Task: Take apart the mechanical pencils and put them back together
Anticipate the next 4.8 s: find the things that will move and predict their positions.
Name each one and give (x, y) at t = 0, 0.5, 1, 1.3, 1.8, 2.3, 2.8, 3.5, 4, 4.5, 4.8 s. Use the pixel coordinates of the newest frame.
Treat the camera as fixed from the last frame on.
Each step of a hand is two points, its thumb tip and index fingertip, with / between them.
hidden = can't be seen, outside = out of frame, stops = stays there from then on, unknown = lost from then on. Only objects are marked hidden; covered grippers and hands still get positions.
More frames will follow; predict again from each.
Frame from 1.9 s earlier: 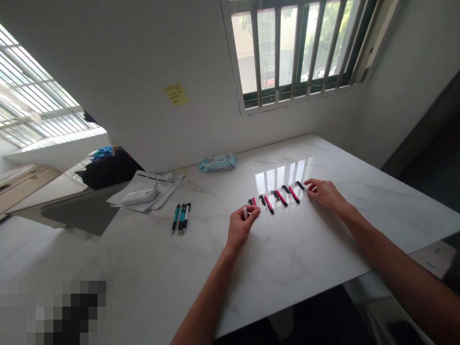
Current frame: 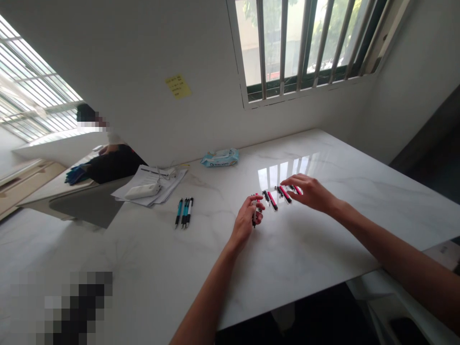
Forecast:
white mechanical pencil barrel with black end: (254, 216) (259, 213) (264, 210) (272, 199) (279, 194) (322, 179) (317, 184) (313, 186) stops
left hand: (258, 205)/(263, 199) (264, 205)/(264, 201) (257, 201)/(255, 200) (264, 206)/(261, 204) (274, 213)/(271, 210) (273, 212)/(269, 212) (273, 211)/(269, 212) (274, 212)/(269, 213) (274, 211)/(269, 213) (277, 215)/(271, 208) (278, 216)/(272, 208)
right hand: (289, 192)/(280, 189) (306, 183)/(298, 180) (267, 225)/(268, 215) (275, 202)/(273, 196) (280, 193)/(283, 192) (323, 177)/(324, 176) (317, 181)/(314, 181) (313, 182)/(312, 182) (305, 184)/(300, 184) (286, 205)/(280, 198) (275, 221)/(272, 214)

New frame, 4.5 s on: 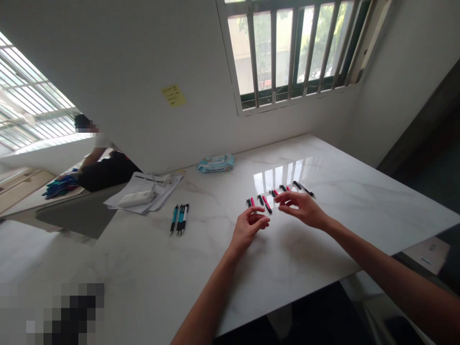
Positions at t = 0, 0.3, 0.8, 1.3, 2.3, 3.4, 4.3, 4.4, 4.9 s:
white mechanical pencil barrel with black end: (185, 216) (185, 216) (185, 216) (185, 216) (182, 216) (208, 201) (250, 203) (249, 202) (249, 207)
left hand: (271, 218)/(266, 212) (272, 220)/(266, 212) (261, 211)/(261, 207) (245, 206)/(245, 203) (184, 224)/(180, 216) (200, 191)/(197, 186) (254, 208)/(257, 203) (255, 208)/(257, 202) (257, 204)/(258, 204)
right hand: (279, 208)/(274, 202) (269, 224)/(266, 218) (299, 180)/(300, 177) (299, 187)/(298, 184) (303, 183)/(302, 182) (285, 176)/(283, 179) (256, 197)/(268, 206) (256, 198)/(266, 206) (257, 200)/(257, 202)

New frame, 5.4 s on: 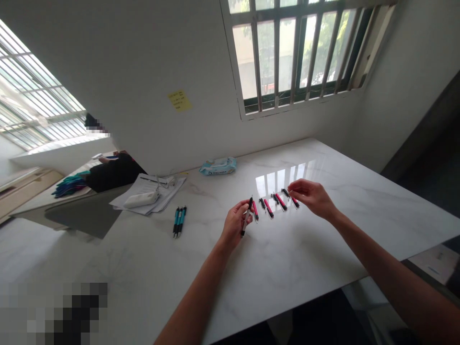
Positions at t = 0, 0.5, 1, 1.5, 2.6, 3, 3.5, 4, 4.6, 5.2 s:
white mechanical pencil barrel with black end: (246, 221) (251, 215) (251, 209) (254, 217) (251, 214) stops
black pencil grip section: (250, 203) (254, 198) (254, 196) (252, 200) (249, 201) (249, 199) (250, 199) (251, 198) (249, 196) (284, 173)
small metal pencil tip: (290, 193) (309, 206) stops
left hand: (251, 204)/(253, 203) (255, 204)/(258, 200) (257, 205)/(260, 209) (255, 204)/(262, 209) (256, 208)/(253, 206) stops
right hand: (289, 194)/(289, 190) (311, 207)/(308, 205) (244, 199)/(262, 203) (250, 196)/(257, 202) (249, 204)/(245, 192) (248, 205)/(245, 192) (248, 205)/(245, 192) (249, 204)/(245, 191) (251, 202)/(247, 190) (285, 180)/(287, 171)

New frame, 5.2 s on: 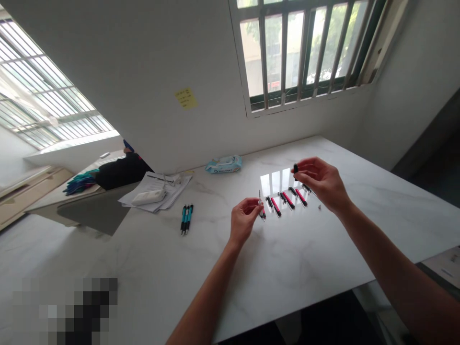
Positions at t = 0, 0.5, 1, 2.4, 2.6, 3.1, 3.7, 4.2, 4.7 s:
white mechanical pencil barrel with black end: (261, 209) (264, 209) (264, 209) (263, 216) (265, 219) (256, 211) (262, 214) (264, 215) (269, 222)
black pencil grip section: (295, 170) (329, 202) (324, 206) (327, 209) stops
thin pencil lead tube: (259, 196) (263, 196) (264, 196) (295, 222) (310, 216) (339, 205) (336, 211) (337, 218) (339, 219)
left hand: (265, 206)/(262, 202) (267, 206)/(264, 203) (269, 207)/(265, 203) (283, 216)/(282, 213) (288, 220)/(287, 221) (277, 211)/(275, 214) (284, 215)/(281, 219) (285, 217)/(283, 220) (292, 225)/(289, 230)
right hand: (296, 177)/(298, 167) (329, 207)/(327, 201) (325, 208)/(323, 204) (290, 214)/(287, 212) (285, 226)/(281, 224) (339, 208)/(337, 208) (347, 219)/(341, 216) (339, 216)/(333, 214) (309, 234)/(303, 214)

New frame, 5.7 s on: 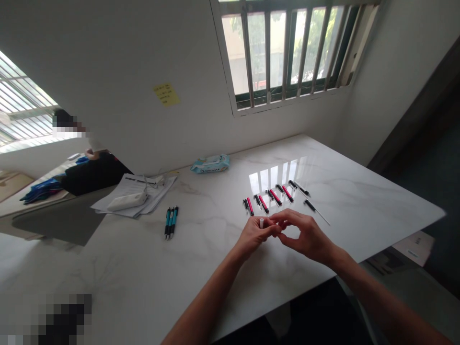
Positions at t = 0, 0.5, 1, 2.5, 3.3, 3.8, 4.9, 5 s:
white mechanical pencil barrel with black end: (262, 223) (256, 216) (270, 219) (323, 193) (330, 206) (321, 207) (323, 211) (323, 211)
left hand: (284, 227)/(276, 235) (258, 210)/(265, 205) (268, 210)/(264, 209) (272, 216)/(270, 213) (272, 216)/(269, 215) (273, 217)/(270, 215) (287, 232)/(284, 230) (287, 232)/(285, 228)
right hand: (279, 234)/(268, 222) (306, 209)/(295, 197) (308, 213)/(299, 206) (324, 195)/(326, 189) (332, 208)/(328, 206) (326, 209)/(319, 207) (285, 229)/(283, 224) (293, 223)/(290, 217)

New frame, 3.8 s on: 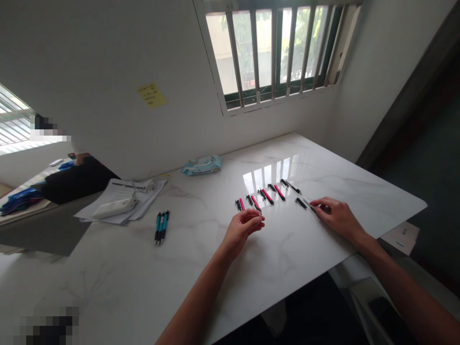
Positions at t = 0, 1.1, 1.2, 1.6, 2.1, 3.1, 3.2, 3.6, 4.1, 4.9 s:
teal mechanical pencil with black grip: (165, 225) (165, 225) (165, 225) (165, 225) (165, 225) (163, 230) (162, 229) (173, 222) (176, 225) (200, 218)
left hand: (264, 218)/(261, 217) (277, 233)/(275, 231) (277, 233)/(276, 229) (274, 230)/(273, 227) (273, 230)/(274, 226) (166, 236)/(161, 228) (166, 236)/(161, 227) (174, 234)/(179, 221) (174, 236)/(174, 220) (208, 215)/(207, 209)
right hand: (316, 207)/(310, 205) (276, 230)/(274, 224) (283, 224)/(281, 218) (312, 208)/(306, 203) (312, 209)/(307, 205) (235, 218)/(227, 223) (235, 223)/(228, 228) (237, 226)/(230, 230) (238, 225)/(231, 229) (233, 224)/(236, 223)

